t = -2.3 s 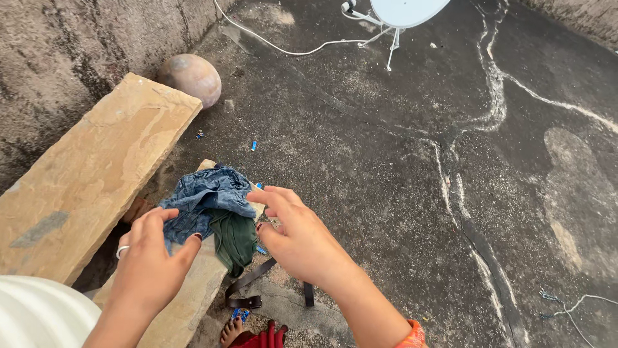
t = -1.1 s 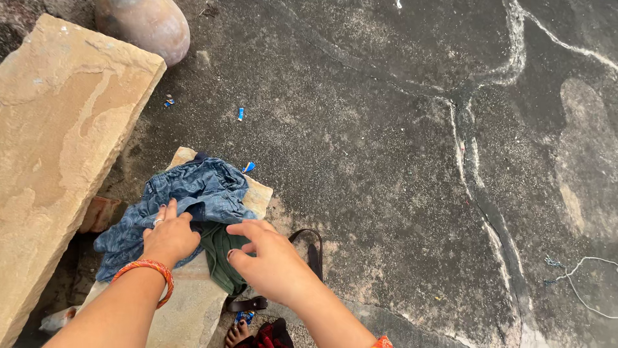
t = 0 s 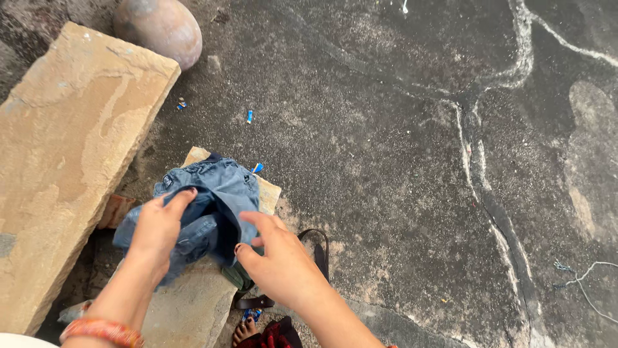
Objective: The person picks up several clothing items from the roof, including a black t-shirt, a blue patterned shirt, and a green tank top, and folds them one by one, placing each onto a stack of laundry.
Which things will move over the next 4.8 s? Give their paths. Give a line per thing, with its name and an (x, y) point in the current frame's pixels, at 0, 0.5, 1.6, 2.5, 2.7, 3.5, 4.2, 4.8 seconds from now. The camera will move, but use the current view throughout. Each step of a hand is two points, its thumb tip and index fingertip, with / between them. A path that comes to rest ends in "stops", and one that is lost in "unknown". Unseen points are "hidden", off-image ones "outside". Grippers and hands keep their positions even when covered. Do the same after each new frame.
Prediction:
blue patterned shorts: (201, 215) (200, 347) outside hidden hidden hidden hidden hidden
left hand: (191, 195)/(199, 199) (157, 269)/(184, 274) unknown
right hand: (237, 249)/(243, 215) outside/(198, 279) unknown

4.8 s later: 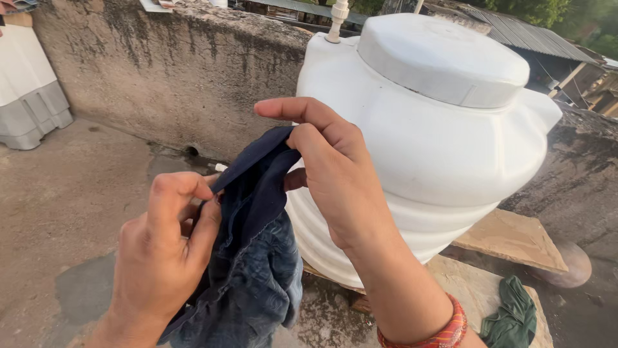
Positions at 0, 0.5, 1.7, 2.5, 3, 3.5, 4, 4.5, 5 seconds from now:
blue patterned shorts: (246, 256) (130, 243) outside outside outside outside outside outside outside
left hand: (215, 203)/(198, 186) (128, 240)/(108, 236) outside outside outside outside outside outside outside
right hand: (297, 135)/(260, 113) (142, 111)/(108, 104) outside outside outside outside outside outside outside

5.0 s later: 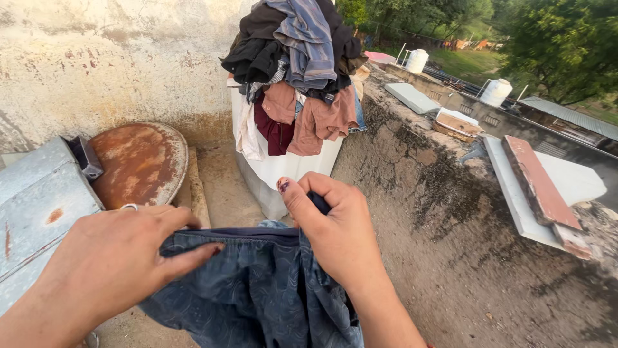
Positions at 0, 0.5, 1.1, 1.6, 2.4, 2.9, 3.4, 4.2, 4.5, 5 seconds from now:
blue patterned shorts: (256, 288) (216, 181) (208, 121) (224, 87) (251, 73) (254, 40) (256, 25) outside outside (265, 22)
left hand: (209, 256)/(172, 241) (199, 150)/(195, 141) (176, 106)/(168, 100) (204, 77)/(204, 64) (230, 66)/(228, 57) (230, 31)/(229, 20) (257, 42)/(256, 7) outside outside outside
right hand: (280, 186)/(288, 212) (236, 154)/(246, 153) (212, 83)/(216, 80) (228, 52)/(229, 57) (259, 41)/(260, 40) (261, 4)/(264, 7) outside outside outside outside

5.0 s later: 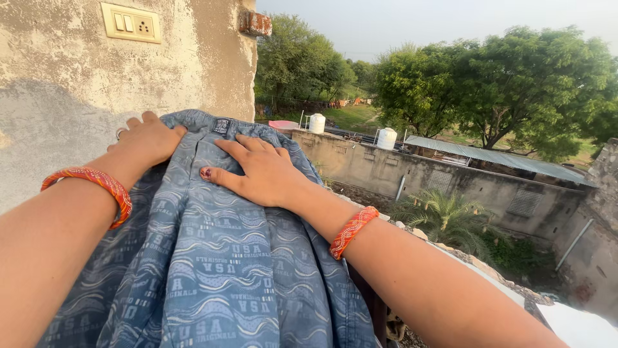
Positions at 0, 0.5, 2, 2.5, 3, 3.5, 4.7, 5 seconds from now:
blue patterned shorts: (217, 237) (232, 220) (233, 208) (233, 208) (233, 208) (233, 208) hidden hidden
left hand: (190, 133)/(149, 123) (236, 147)/(220, 133) (221, 148)/(205, 137) (276, 198)/(264, 171) (425, 277)/(419, 243) outside/(566, 299) unknown
right hand: (212, 176)/(221, 142) (236, 168)/(241, 145) (257, 179)/(260, 162) (312, 227)/(313, 194) (471, 320)/(482, 284) outside unknown

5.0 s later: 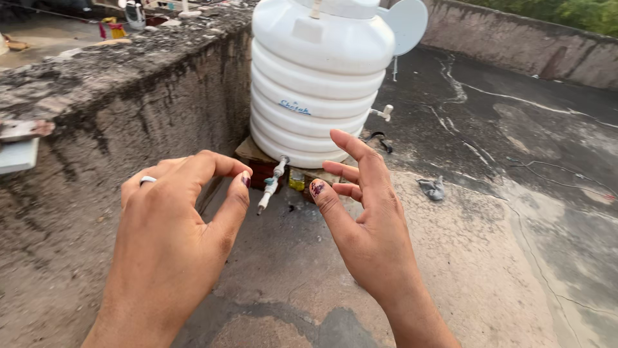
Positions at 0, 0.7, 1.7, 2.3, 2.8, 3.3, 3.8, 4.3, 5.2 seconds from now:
left hand: (240, 191)/(236, 182) (456, 163)/(453, 162) (481, 131)/(482, 130) (515, 112)/(511, 112) (495, 91)/(490, 94) (468, 69)/(465, 70) (448, 65)/(447, 67) (437, 55)/(434, 57) (412, 41)/(410, 42)
right hand: (318, 183)/(332, 134) (510, 166)/(523, 138) (512, 125)/(512, 115) (540, 106)/(533, 101) (514, 86)/(508, 84) (482, 67)/(476, 67) (465, 56)/(459, 57) (452, 48)/(448, 43) (422, 38)/(418, 39)

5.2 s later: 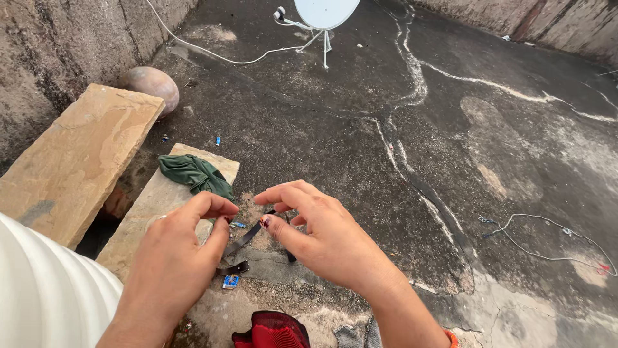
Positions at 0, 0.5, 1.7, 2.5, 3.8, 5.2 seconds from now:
dark green garment: (197, 175) (197, 175) (197, 175) (205, 179) (210, 153) (257, 123)
left hand: (230, 217)/(230, 206) (236, 136)/(238, 135) (212, 172)/(199, 183) (226, 179)/(210, 180) (215, 139)/(225, 145) (247, 88)/(240, 81)
right hand: (267, 222)/(259, 205) (267, 127)/(258, 122) (222, 133)/(227, 126) (225, 137)/(230, 135) (230, 136)/(235, 135) outside

